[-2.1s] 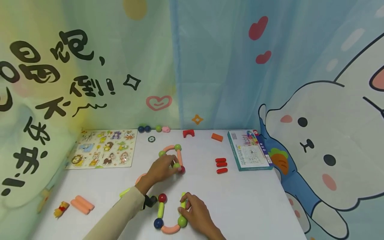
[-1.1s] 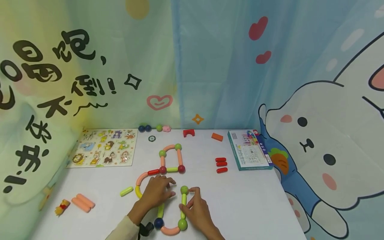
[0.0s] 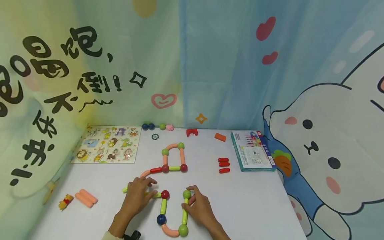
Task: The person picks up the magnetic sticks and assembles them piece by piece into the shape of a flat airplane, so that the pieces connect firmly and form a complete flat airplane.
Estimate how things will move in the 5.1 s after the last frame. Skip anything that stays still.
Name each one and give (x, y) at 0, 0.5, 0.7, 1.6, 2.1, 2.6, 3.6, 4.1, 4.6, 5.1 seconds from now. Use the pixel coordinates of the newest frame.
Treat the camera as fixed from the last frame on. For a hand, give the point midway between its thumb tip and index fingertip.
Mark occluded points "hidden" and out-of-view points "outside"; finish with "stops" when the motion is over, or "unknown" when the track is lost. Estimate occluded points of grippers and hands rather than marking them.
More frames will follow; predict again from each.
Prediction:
light green magnetic stick: (125, 189) (129, 188) (139, 182) (175, 194) stops
long pink magnetic stick: (89, 196) (89, 196) (89, 196) (89, 196) (89, 196) (89, 196) (109, 180) (179, 175) (187, 180) (188, 182)
left hand: (162, 186) (134, 187) (145, 183) (178, 192) (176, 192) (172, 189) (115, 179) (181, 173) (188, 170) (188, 165)
right hand: (189, 194) (188, 194) (188, 194) (187, 194) (186, 195) (186, 194) (186, 194) (186, 194) (192, 184) (194, 181)

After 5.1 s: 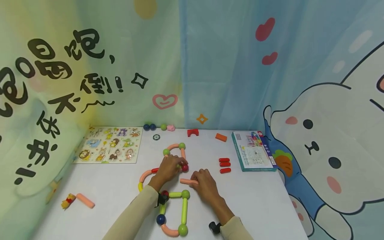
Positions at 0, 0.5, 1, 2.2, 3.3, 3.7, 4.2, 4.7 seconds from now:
long pink magnetic stick: (189, 181) (195, 173) (195, 173) (195, 172) (197, 169) stops
long pink magnetic stick: (86, 201) (86, 201) (86, 201) (139, 177) (187, 182) (198, 186) (192, 187) (195, 186)
left hand: (189, 165) (189, 165) (174, 163) (144, 175) (189, 185) (193, 190) (189, 186) (168, 147)
right hand: (195, 181) (201, 173) (201, 172) (200, 171) (193, 179) (202, 182) (196, 183) (187, 192)

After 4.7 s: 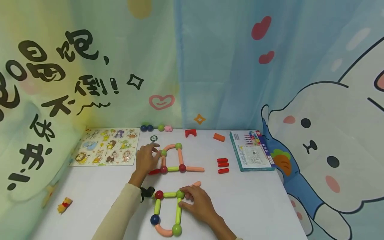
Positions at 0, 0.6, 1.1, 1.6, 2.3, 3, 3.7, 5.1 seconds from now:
dark blue magnetic ball: (150, 128) (150, 128) (153, 134) (159, 138) (193, 159) (196, 160) (206, 169) (201, 175)
left hand: (166, 148) (156, 129) (159, 133) (168, 139) (200, 158) (198, 169) (196, 168) (196, 179)
right hand: (185, 193) (184, 193) (185, 192) (207, 176) (206, 171) (198, 159) (208, 167) (205, 172)

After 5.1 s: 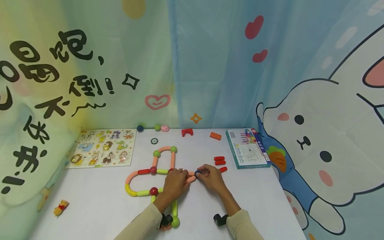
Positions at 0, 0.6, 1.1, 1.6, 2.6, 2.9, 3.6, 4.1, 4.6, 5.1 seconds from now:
short red magnetic stick: (219, 158) (219, 158) (219, 158) (219, 158) (219, 158) (219, 158) (208, 163) (205, 170) (202, 167) (202, 167)
left hand: (193, 178) (194, 177) (195, 175) (195, 175) (197, 172) (198, 172) (203, 172) stops
right hand: (202, 170) (202, 172) (202, 170) (204, 168) (204, 169) (218, 154) (213, 161) (207, 169) (215, 162) (217, 165)

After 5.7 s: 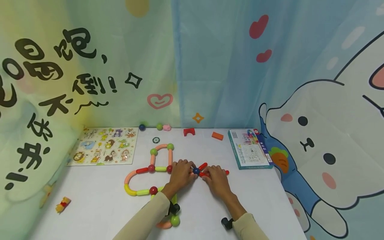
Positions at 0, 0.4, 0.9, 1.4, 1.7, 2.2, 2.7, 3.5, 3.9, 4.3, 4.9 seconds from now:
green magnetic ball: (160, 126) (160, 126) (160, 126) (160, 128) (161, 135) (191, 151) (200, 158) (209, 161) stops
left hand: (201, 169) (196, 161) (169, 130) (166, 128) (168, 134) (196, 150) (202, 155) (206, 166) (206, 165) (194, 158) (203, 170)
right hand: (207, 173) (207, 173) (207, 166) (207, 166) (207, 166) (207, 166) (209, 156) (212, 158) (211, 159) (211, 163) (217, 170)

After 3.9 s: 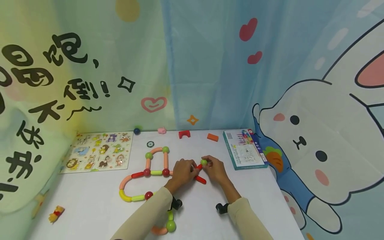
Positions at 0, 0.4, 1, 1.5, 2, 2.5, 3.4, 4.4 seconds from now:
dark blue magnetic ball: (137, 131) (137, 131) (137, 131) (137, 131) (138, 131) (142, 139) (187, 162) (192, 161)
left hand: (202, 167) (190, 160) (199, 172) (176, 151) (146, 131) (148, 137) (194, 161) (188, 173)
right hand: (207, 161) (207, 165) (213, 171) (205, 178) (204, 179) (204, 178) (204, 178) (195, 160)

